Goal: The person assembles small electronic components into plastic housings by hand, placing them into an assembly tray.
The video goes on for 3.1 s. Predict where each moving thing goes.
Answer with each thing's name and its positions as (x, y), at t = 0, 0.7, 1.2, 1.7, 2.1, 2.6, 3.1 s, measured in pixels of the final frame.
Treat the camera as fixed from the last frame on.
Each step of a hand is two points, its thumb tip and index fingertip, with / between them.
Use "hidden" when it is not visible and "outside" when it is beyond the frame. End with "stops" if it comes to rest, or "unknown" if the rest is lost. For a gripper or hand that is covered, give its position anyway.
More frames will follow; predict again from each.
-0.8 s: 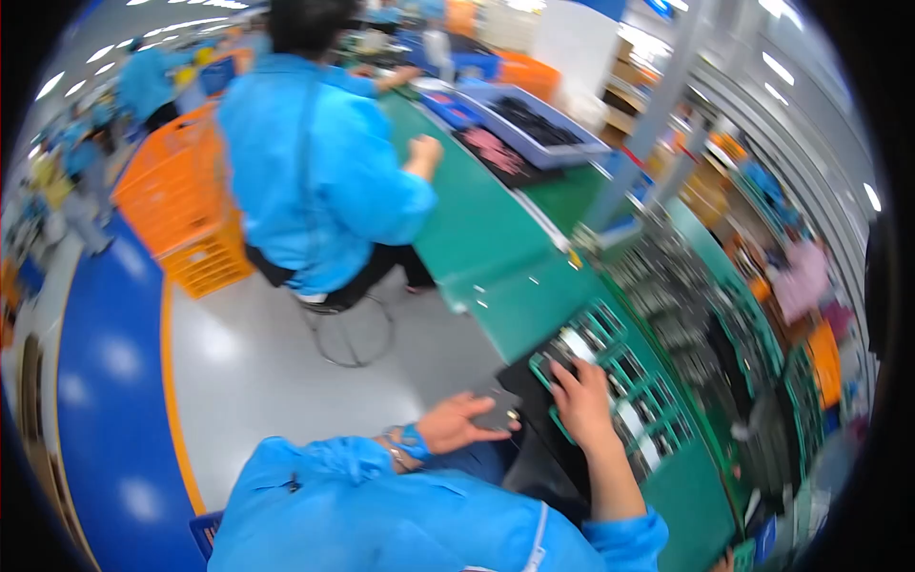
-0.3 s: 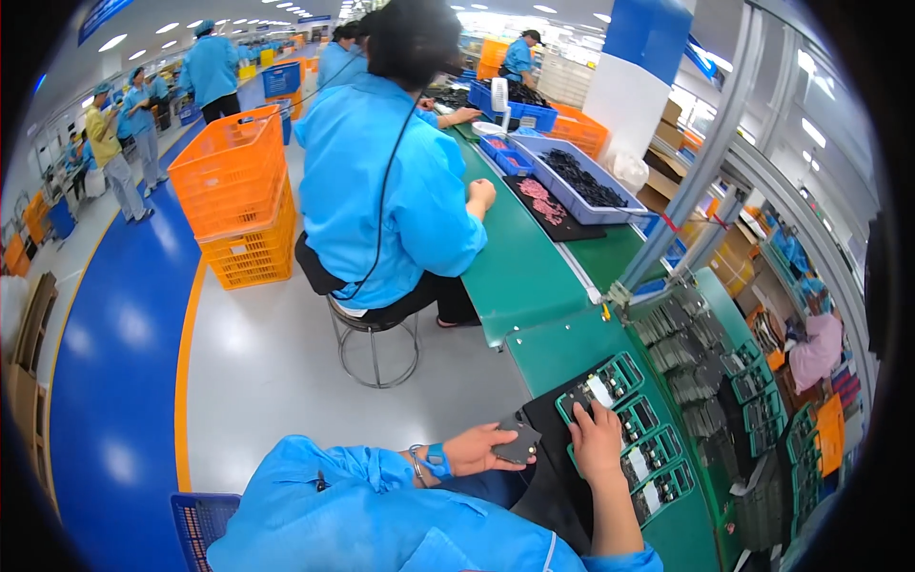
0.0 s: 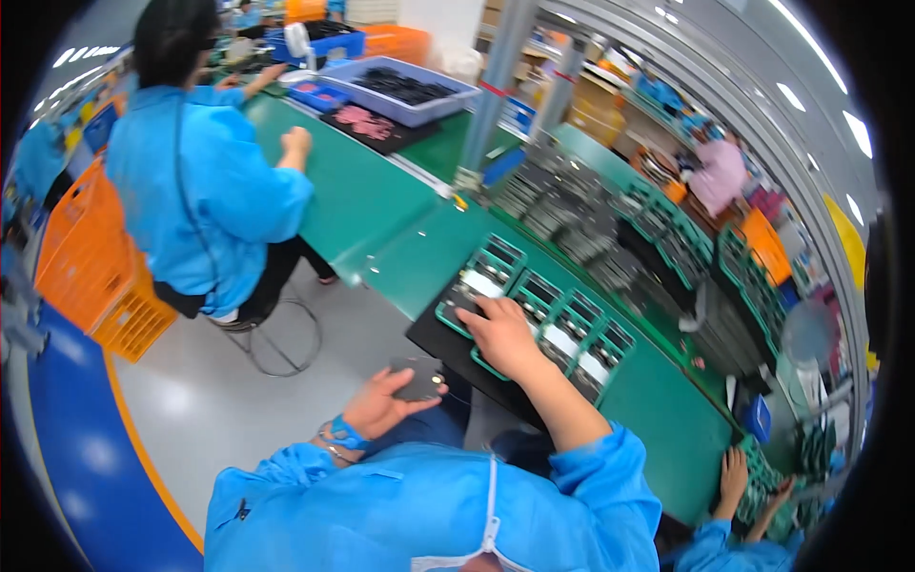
stack of dark gray plates: (416, 379) (409, 370) (436, 336) (432, 327) (420, 323) (472, 389) (553, 456)
black tray with four green housings: (522, 336) (522, 336) (522, 336) (529, 345) (531, 348) (582, 391) (673, 448)
left hand: (411, 372)/(426, 364) (404, 363)/(424, 359) (429, 334)/(445, 326) (421, 318)/(438, 311) (409, 316)/(423, 308) (466, 383)/(481, 381) (561, 455)/(561, 449)
right hand: (473, 331)/(463, 313) (447, 397)/(450, 369) (498, 425)/(475, 411) (542, 399)/(505, 393) (540, 394)/(497, 392) (577, 439)/(546, 436) (677, 488)/(665, 481)

